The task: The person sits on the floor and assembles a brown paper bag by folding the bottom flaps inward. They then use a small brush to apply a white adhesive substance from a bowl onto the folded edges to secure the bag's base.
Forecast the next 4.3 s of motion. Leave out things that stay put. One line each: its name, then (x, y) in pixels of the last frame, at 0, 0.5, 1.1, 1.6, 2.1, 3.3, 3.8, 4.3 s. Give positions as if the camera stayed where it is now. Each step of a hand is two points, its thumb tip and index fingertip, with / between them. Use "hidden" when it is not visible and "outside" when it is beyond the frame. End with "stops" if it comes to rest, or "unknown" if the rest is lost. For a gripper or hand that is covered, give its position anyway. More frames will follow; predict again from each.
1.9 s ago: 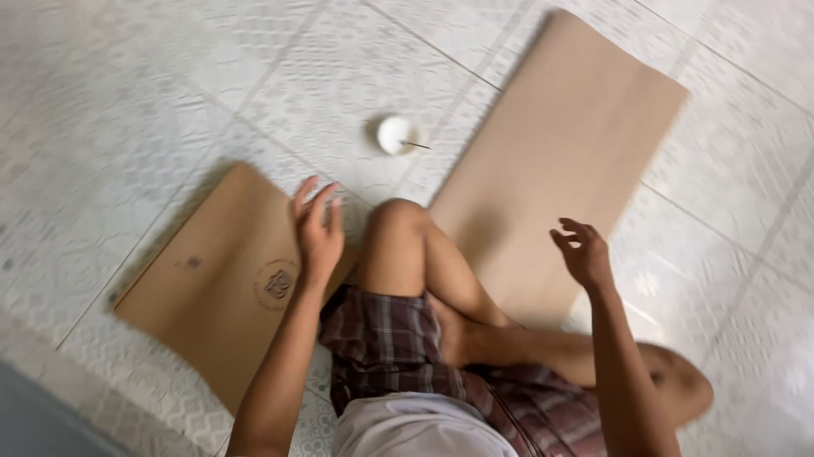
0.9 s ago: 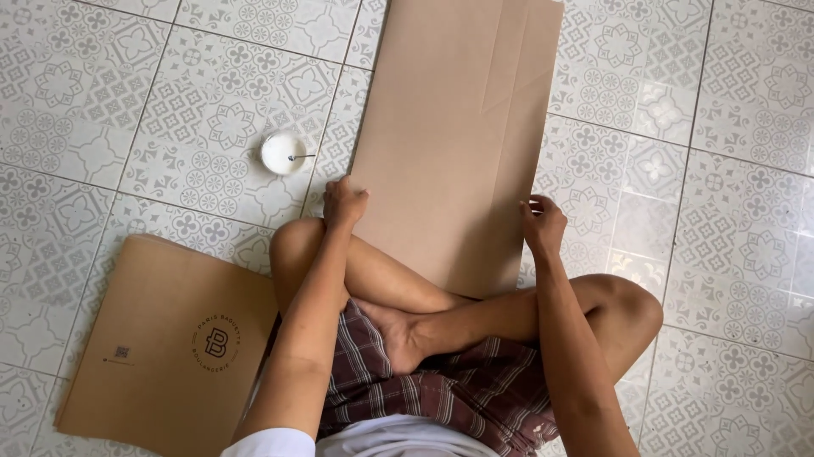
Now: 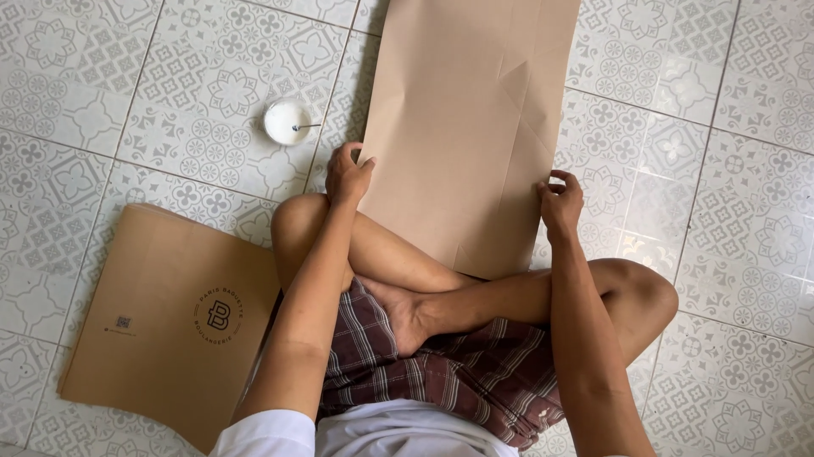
brown paper bag sheet with logo: (464, 121) (466, 123) (463, 108) (464, 98) (462, 116) (456, 143) (462, 148) (457, 141)
left hand: (372, 158)/(359, 148) (365, 159)/(356, 141) (396, 56)/(383, 40) (391, 26)/(383, 9) unknown
right hand: (543, 185)/(552, 174) (540, 188)/(549, 178) (545, 90)/(552, 89) (560, 68)/(571, 58) (580, 63)/(592, 60) (558, 92)/(561, 78) (491, 83)/(510, 64) (486, 80)/(506, 58)

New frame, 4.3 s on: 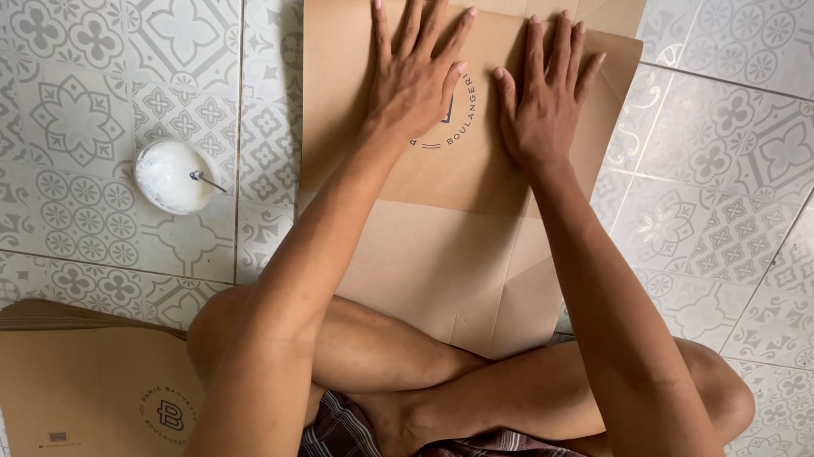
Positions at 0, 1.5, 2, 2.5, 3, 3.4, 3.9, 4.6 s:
right hand: (500, 66)/(538, 18) (635, 7)/(639, 15) (628, 40)/(628, 37) (635, 26)/(627, 33) (632, 50)/(633, 35) (622, 75)/(635, 43) stops

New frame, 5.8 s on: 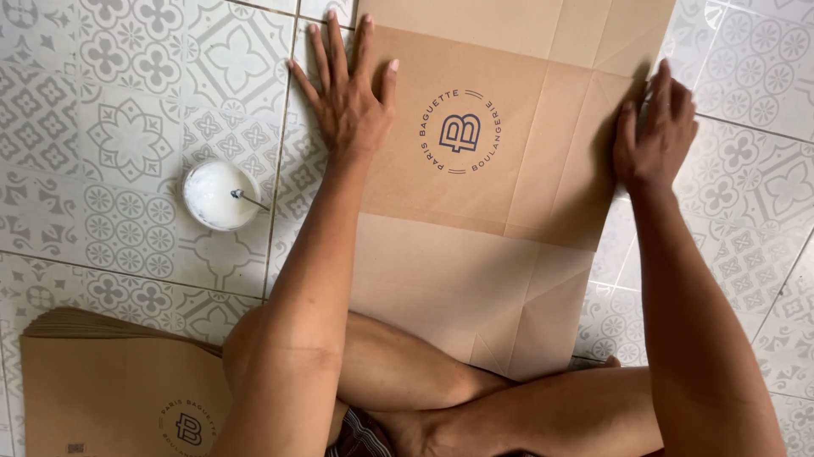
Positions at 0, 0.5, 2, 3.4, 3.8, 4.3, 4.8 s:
brown paper bag sheet with logo: (483, 203) (492, 213) (460, 204) (466, 240) (480, 215) (482, 210) (485, 221)
stack of unfolded brown paper sheets: (521, 25) (521, 25) (521, 25) (532, 93) (534, 54) (461, 302) (461, 302)
left hand: (395, 63)/(366, 16) (379, 68)/(363, 19) (358, 165)/(317, 120) (351, 284)/(321, 250) (363, 270)/(333, 236) (358, 251)/(332, 225) (355, 259)/(336, 223)
right hand: (634, 100)/(666, 61) (356, 93)/(387, 33) (604, 211)/(624, 188) (563, 350)/(579, 312) (572, 307)/(597, 271) (592, 285)/(606, 268) (604, 292)/(615, 275)

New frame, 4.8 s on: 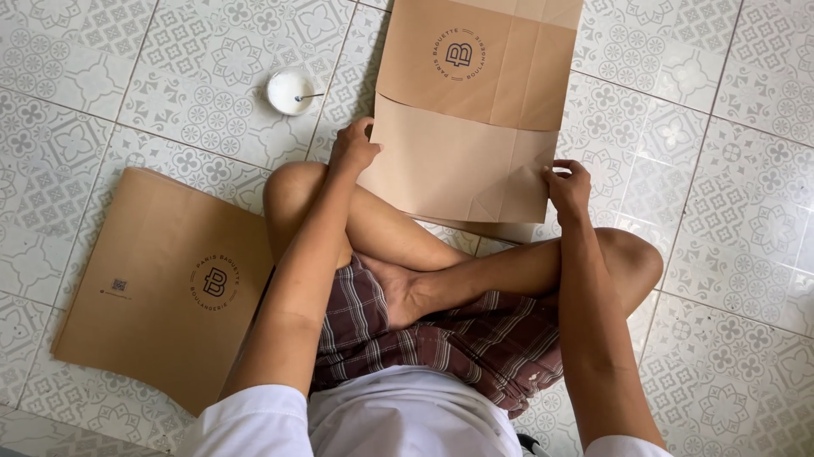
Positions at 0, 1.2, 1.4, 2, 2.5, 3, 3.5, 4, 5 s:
brown paper bag sheet with logo: (467, 114) (465, 93) stops
left hand: (378, 143)/(368, 122) (365, 139)/(376, 131) (373, 127)/(353, 145) (394, 149)/(432, 116) (454, 163)/(459, 117) (411, 145)/(408, 96) (381, 130)/(371, 135) (383, 143)/(362, 101) (449, 143)/(447, 112)
right hand: (546, 169)/(555, 165) (546, 176)/(541, 168) (541, 170)/(546, 173) (527, 174)/(557, 142) (536, 170)/(557, 136) (538, 159)/(563, 133) (543, 159)/(541, 169) (542, 167)/(561, 154) (466, 138)/(482, 114)

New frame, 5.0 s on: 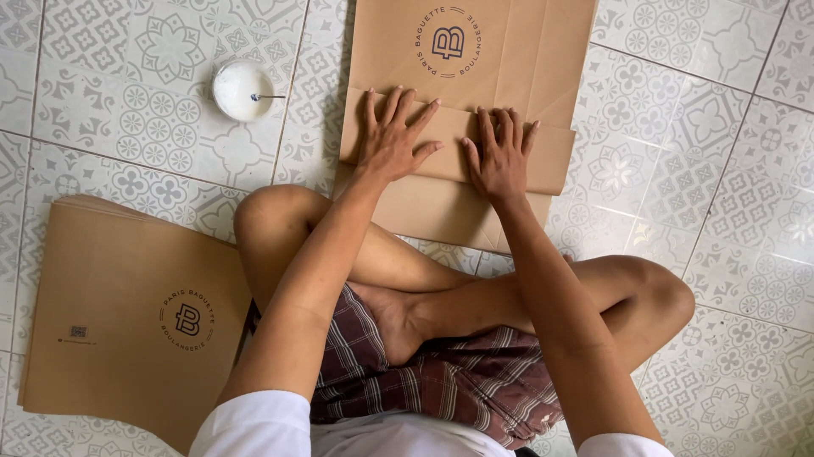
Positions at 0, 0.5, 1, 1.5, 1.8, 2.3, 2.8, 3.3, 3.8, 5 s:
brown paper bag sheet with logo: (464, 79) (464, 85) (473, 77) (478, 70) (478, 68) (474, 65) (472, 67) (467, 63) stops
left hand: (442, 145)/(438, 105) (450, 164)/(452, 125) (453, 158)/(452, 118) (431, 126)/(427, 91) (413, 113)/(407, 82) (412, 114)/(404, 82) (384, 102)/(358, 72) (363, 90)/(346, 70) (419, 105)/(420, 78) (434, 118)/(433, 90)
right hand: (463, 138)/(482, 106) (449, 148)/(467, 111) (451, 144)/(470, 109) (457, 136)/(475, 102) (456, 136)/(474, 102) (475, 130)/(493, 99) (555, 121)/(581, 111) (562, 115)/(574, 113) (564, 114)/(573, 113) (393, 122)/(414, 93)

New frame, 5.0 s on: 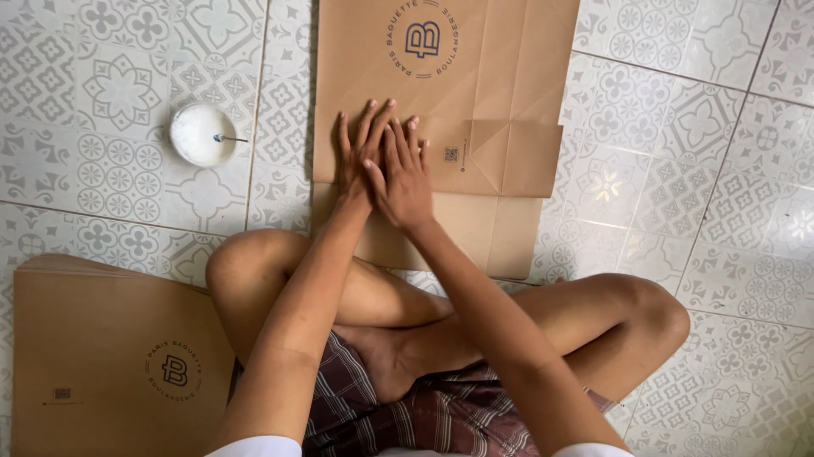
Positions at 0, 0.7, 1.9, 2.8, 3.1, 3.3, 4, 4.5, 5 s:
left hand: (411, 156)/(409, 125) (417, 159)/(413, 125) (349, 160)/(328, 122) (385, 264)/(375, 229) (381, 268)/(374, 236) (376, 253)/(370, 224) (445, 245)/(442, 200) (385, 236)/(374, 193) (350, 221)/(330, 187)
right hand: (368, 166)/(388, 131) (458, 158)/(483, 123) (513, 188)/(543, 142) (488, 286)/(508, 259) (456, 298)/(472, 270) (475, 294)/(490, 268) (440, 256)/(447, 204) (445, 254)/(468, 200) (475, 238)/(511, 201)

